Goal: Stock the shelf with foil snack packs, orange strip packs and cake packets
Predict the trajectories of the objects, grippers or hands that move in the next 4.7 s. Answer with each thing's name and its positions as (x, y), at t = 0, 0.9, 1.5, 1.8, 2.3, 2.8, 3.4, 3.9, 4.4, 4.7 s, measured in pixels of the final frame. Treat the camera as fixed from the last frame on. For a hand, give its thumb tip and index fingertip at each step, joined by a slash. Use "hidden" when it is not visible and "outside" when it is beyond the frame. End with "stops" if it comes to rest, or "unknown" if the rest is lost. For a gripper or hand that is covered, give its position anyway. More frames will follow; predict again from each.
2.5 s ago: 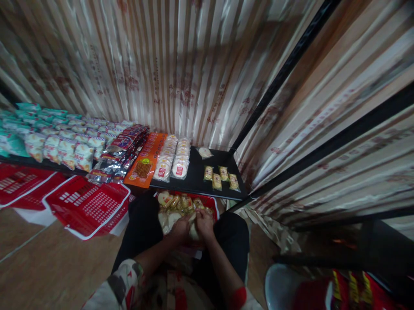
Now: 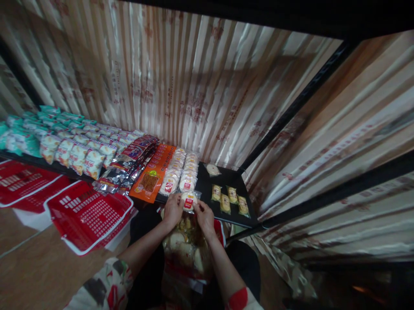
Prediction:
round white cake packet with red label: (189, 201) (187, 194) (187, 192) stops
left hand: (181, 200)/(183, 196) (180, 208)/(185, 199) (180, 207)/(183, 197) (181, 209)/(184, 197) (181, 211)/(185, 198) (180, 212)/(185, 198) (180, 215)/(185, 198) (184, 230)/(190, 226) (186, 263)/(188, 248) (184, 256)/(188, 242)
right hand: (196, 203)/(194, 202) (192, 194)/(192, 195) (189, 196)/(192, 193) (190, 196)/(192, 193) (190, 197)/(192, 194) (190, 198)/(193, 193) (192, 198)/(193, 193) (209, 228)/(205, 223) (196, 255)/(191, 248) (196, 250)/(190, 244)

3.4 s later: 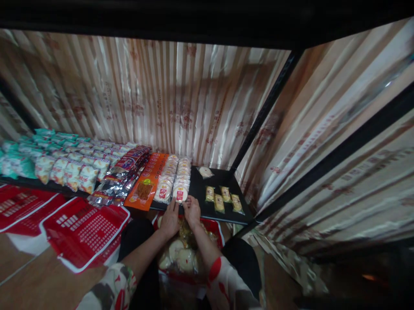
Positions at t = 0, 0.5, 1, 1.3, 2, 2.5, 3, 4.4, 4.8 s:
round white cake packet with red label: hidden hidden hidden (185, 254) (180, 247) (186, 234) (189, 230) (180, 232) (181, 227)
left hand: (176, 219)/(179, 202) (180, 234)/(187, 229) (186, 268)/(188, 253) (183, 261)/(187, 246) (179, 238)/(179, 238) (181, 221)/(181, 228) (184, 231)/(182, 233) (173, 234)/(179, 230) (175, 224)/(179, 222)
right hand: (186, 201)/(187, 196) (204, 228)/(201, 225) (196, 259)/(191, 253) (195, 253)/(189, 249) (181, 261)/(180, 245) (192, 235)/(188, 234) (195, 233)/(190, 233) (186, 236)/(188, 226) (186, 229)/(187, 225)

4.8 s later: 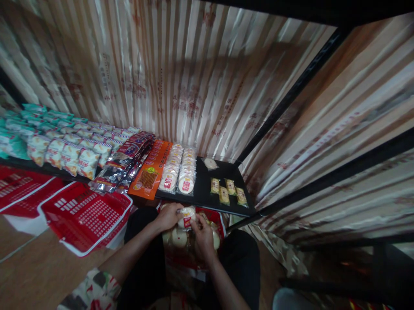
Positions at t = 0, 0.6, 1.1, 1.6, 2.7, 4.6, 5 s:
round white cake packet with red label: (187, 218) (187, 197) (186, 190) (186, 187) stops
round white cake packet with red label: hidden hidden hidden hidden (200, 244) (190, 231) (189, 226)
left hand: (182, 215)/(185, 213) (179, 201)/(182, 190) (179, 202)/(184, 194) (180, 199)/(184, 191) (186, 226)/(193, 212) (186, 233)/(187, 229) (187, 229)/(187, 224)
right hand: (192, 220)/(192, 215) (193, 199)/(192, 198) (192, 193)/(192, 193) (192, 189)/(192, 189) (210, 234)/(207, 229) (194, 226)/(195, 230) (192, 225)/(195, 232)

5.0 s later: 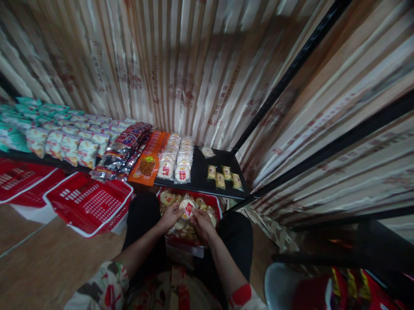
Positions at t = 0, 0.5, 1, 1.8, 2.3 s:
round white cake packet with red label: (187, 208) (186, 206) (183, 206) (176, 193) (166, 177)
left hand: (186, 210)/(185, 207) (183, 211)/(181, 207) (180, 211)/(180, 207) (171, 191)/(169, 182) (167, 185)/(164, 174)
right hand: (190, 207)/(193, 213) (187, 209)/(188, 214) (186, 211)/(188, 211) (178, 197)/(180, 194) (170, 180)/(170, 180)

